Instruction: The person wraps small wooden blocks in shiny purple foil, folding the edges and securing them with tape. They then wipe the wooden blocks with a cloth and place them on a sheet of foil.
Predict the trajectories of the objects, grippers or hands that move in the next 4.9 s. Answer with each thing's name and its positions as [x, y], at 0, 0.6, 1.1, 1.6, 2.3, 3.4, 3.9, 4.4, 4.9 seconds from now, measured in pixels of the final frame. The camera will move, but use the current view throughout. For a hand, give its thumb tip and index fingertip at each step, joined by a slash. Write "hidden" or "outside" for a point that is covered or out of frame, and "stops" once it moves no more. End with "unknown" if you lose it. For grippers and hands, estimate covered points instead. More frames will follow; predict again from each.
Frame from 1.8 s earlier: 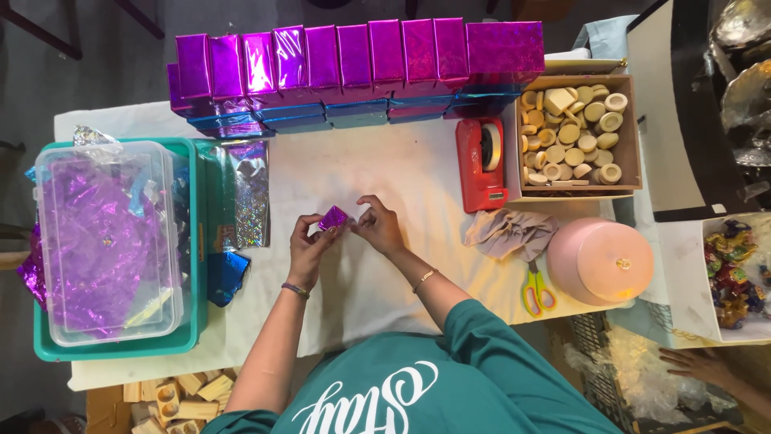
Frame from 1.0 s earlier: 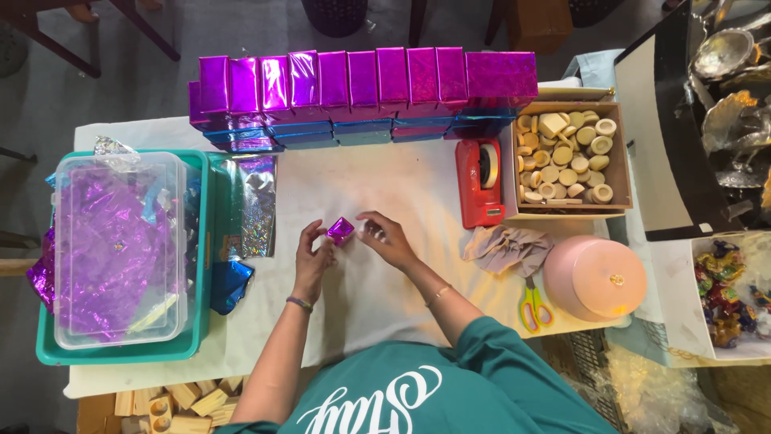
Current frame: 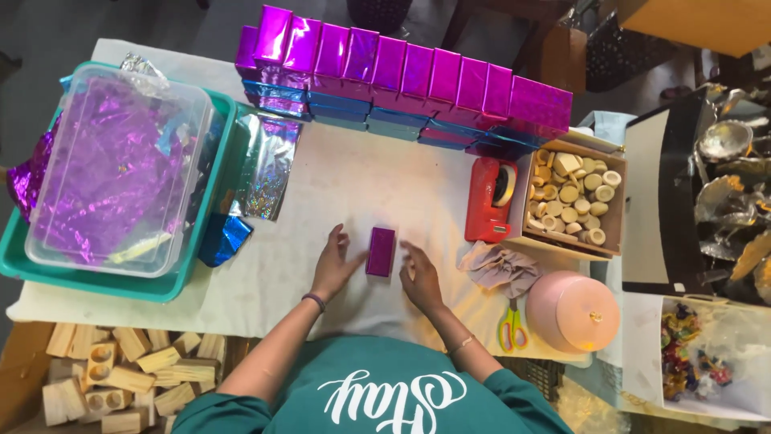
purple foil-wrapped block: [381, 252] [381, 252] [315, 199] [244, 30] [260, 26] hidden hidden hidden hidden
left hand: [365, 250]/[339, 224] [329, 230]/[318, 219] [326, 213]/[314, 201] [243, 49]/[241, 44] [257, 38]/[260, 36] [220, 357]/[210, 351] [220, 400]/[207, 403] [233, 369]/[233, 344] [262, 341]/[240, 318]
right hand: [403, 268]/[403, 242] [396, 223]/[395, 209] [371, 243]/[377, 220] [394, 254]/[398, 229] [394, 253]/[398, 228] [400, 242]/[402, 219] [398, 263]/[401, 242] [365, 367]/[362, 356] [371, 425]/[373, 397]

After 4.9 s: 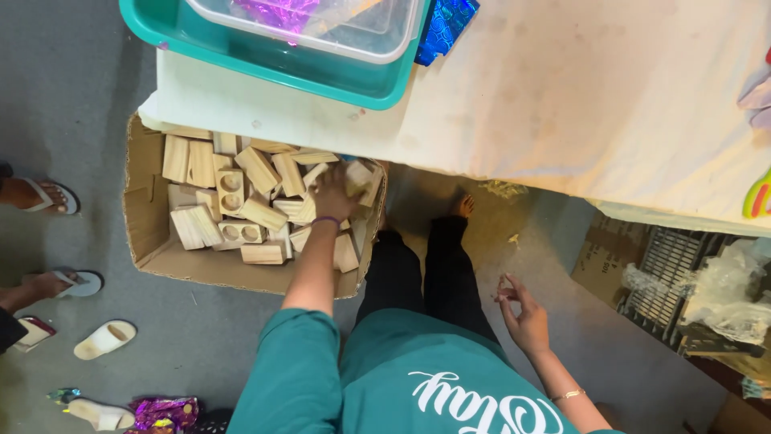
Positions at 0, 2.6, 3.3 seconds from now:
two-hole wooden block with swivel lid: hidden [631, 74] [591, 111]
two-hole wooden block with swivel lid: hidden [594, 109] [696, 189]
right hand: [501, 299]/[508, 275] [620, 110]/[636, 81] [665, 191]/[685, 183]

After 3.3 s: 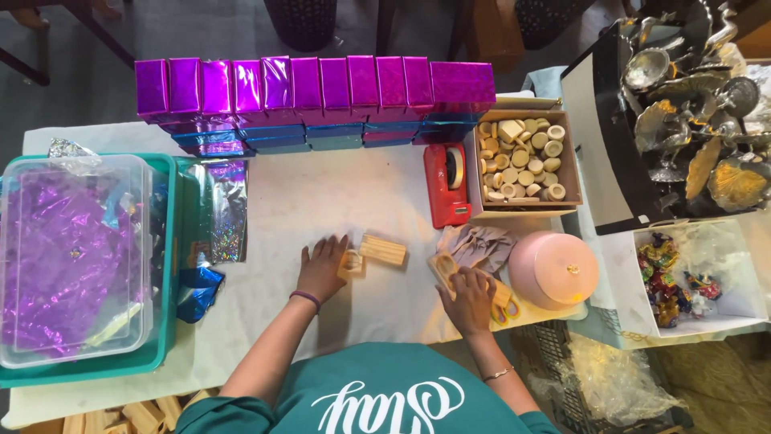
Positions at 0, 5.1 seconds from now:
two-hole wooden block with swivel lid: [359, 257] [331, 227]
pale pink wiping cloth: [479, 248] [341, 241]
left hand: [344, 282]/[344, 239] [224, 393]/[231, 376]
right hand: [439, 289]/[447, 277] [334, 249]/[334, 235]

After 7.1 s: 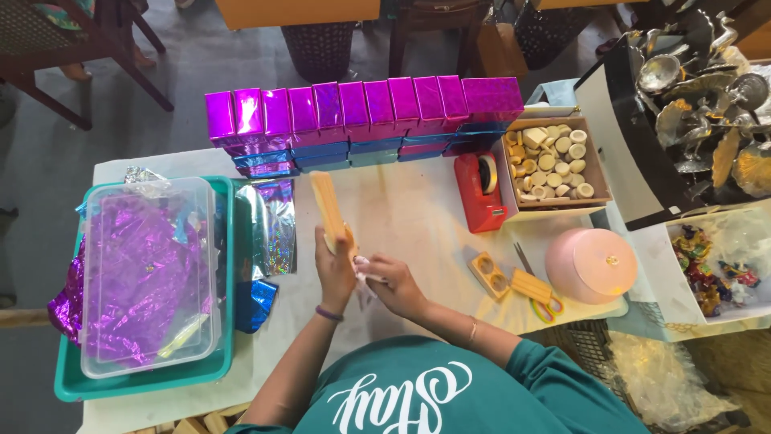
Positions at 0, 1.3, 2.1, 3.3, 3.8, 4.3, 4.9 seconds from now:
two-hole wooden block with swivel lid: [337, 231] [373, 265] [379, 282] [373, 293] [381, 292] [379, 281] [383, 286]
pale pink wiping cloth: [364, 270] [349, 263] [367, 259] [355, 261] [350, 271] [381, 245] [381, 250]
left hand: [345, 240]/[341, 232] [375, 278]/[373, 260] [386, 278]/[381, 261] [375, 284]/[378, 274] [378, 285]/[381, 281] [377, 284]/[379, 265] [382, 287]/[385, 268]
right hand: [370, 277]/[359, 266] [355, 269]/[343, 251] [370, 252]/[368, 247] [360, 248]/[357, 245] [346, 259]/[354, 258] [378, 237]/[383, 245] [381, 240]/[385, 245]

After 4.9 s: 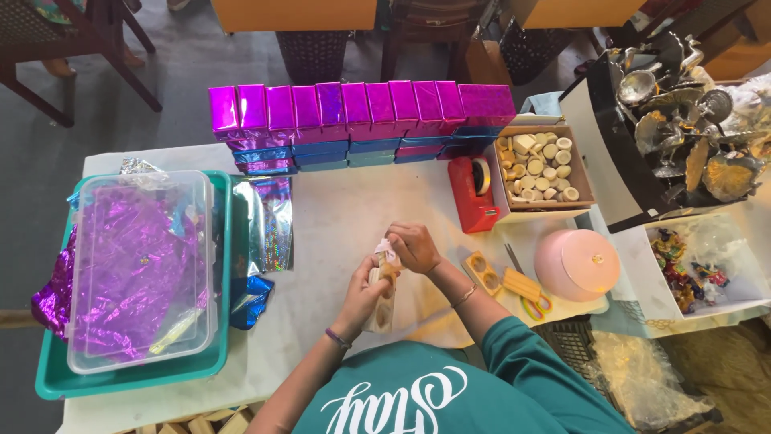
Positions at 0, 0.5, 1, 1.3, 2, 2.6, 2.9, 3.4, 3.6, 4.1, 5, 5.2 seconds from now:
two-hole wooden block with swivel lid: [384, 287] [373, 266] [376, 248] [378, 252] [384, 241] [367, 234] [379, 230] [340, 237] [334, 236] [343, 239] [354, 231] [345, 224]
pale pink wiping cloth: [387, 248] [371, 258] [387, 252] [388, 255] [393, 278] [386, 260] [412, 249] [342, 244] [356, 258] [356, 248] [373, 221] [374, 232]
left hand: [387, 285]/[390, 267] [354, 238]/[365, 239] [371, 229]/[371, 229] [375, 233]/[371, 237] [389, 239]/[376, 230] [358, 221]/[352, 220] [379, 235]/[359, 220] [344, 235]/[343, 224] [325, 231]/[322, 235] [339, 240]/[339, 242] [342, 238]/[369, 215] [329, 237]/[358, 210]
right hand: [388, 238]/[390, 244] [389, 268]/[378, 258] [390, 273]/[384, 264] [387, 273]/[379, 268] [385, 258]/[379, 253] [384, 269]/[383, 266] [417, 233]/[410, 240] [364, 264]/[351, 248] [368, 278]/[356, 262] [378, 271]/[363, 255] [377, 244]/[375, 211] [378, 260]/[376, 229]

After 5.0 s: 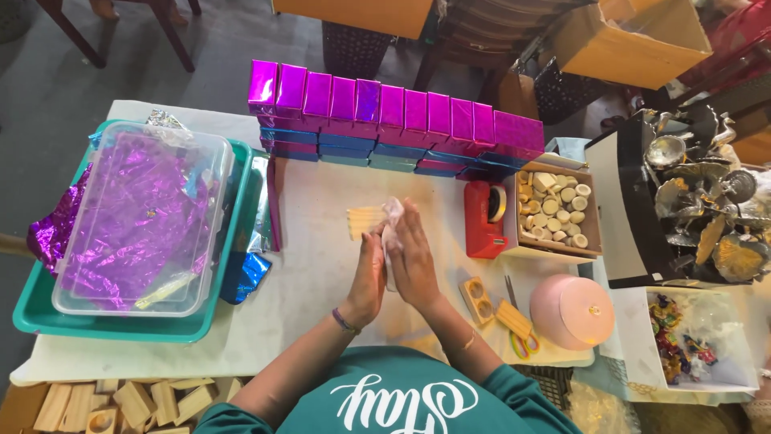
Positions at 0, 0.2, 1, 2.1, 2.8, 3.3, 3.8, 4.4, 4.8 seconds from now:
two-hole wooden block with swivel lid: [372, 229] [365, 221] [379, 216] [369, 291] [374, 216] [367, 222] [386, 219] [363, 262] [362, 260]
pale pink wiping cloth: [393, 223] [390, 235] [398, 222] [396, 228] [380, 253] [375, 248] [386, 278] [504, 279] [511, 289]
left hand: [360, 234]/[390, 216] [348, 229]/[381, 209] [370, 242]/[390, 211] [387, 293]/[393, 259] [336, 233]/[341, 220] [360, 239]/[381, 230] [373, 232]/[396, 220] [353, 248]/[360, 265] [355, 273]/[333, 247]
right hand: [392, 247]/[397, 214] [388, 263]/[393, 232] [390, 255]/[404, 215] [401, 255]/[399, 228] [400, 262]/[393, 248] [381, 254]/[389, 218] [383, 252]/[380, 220] [525, 250]/[534, 242] [533, 215]/[536, 207]

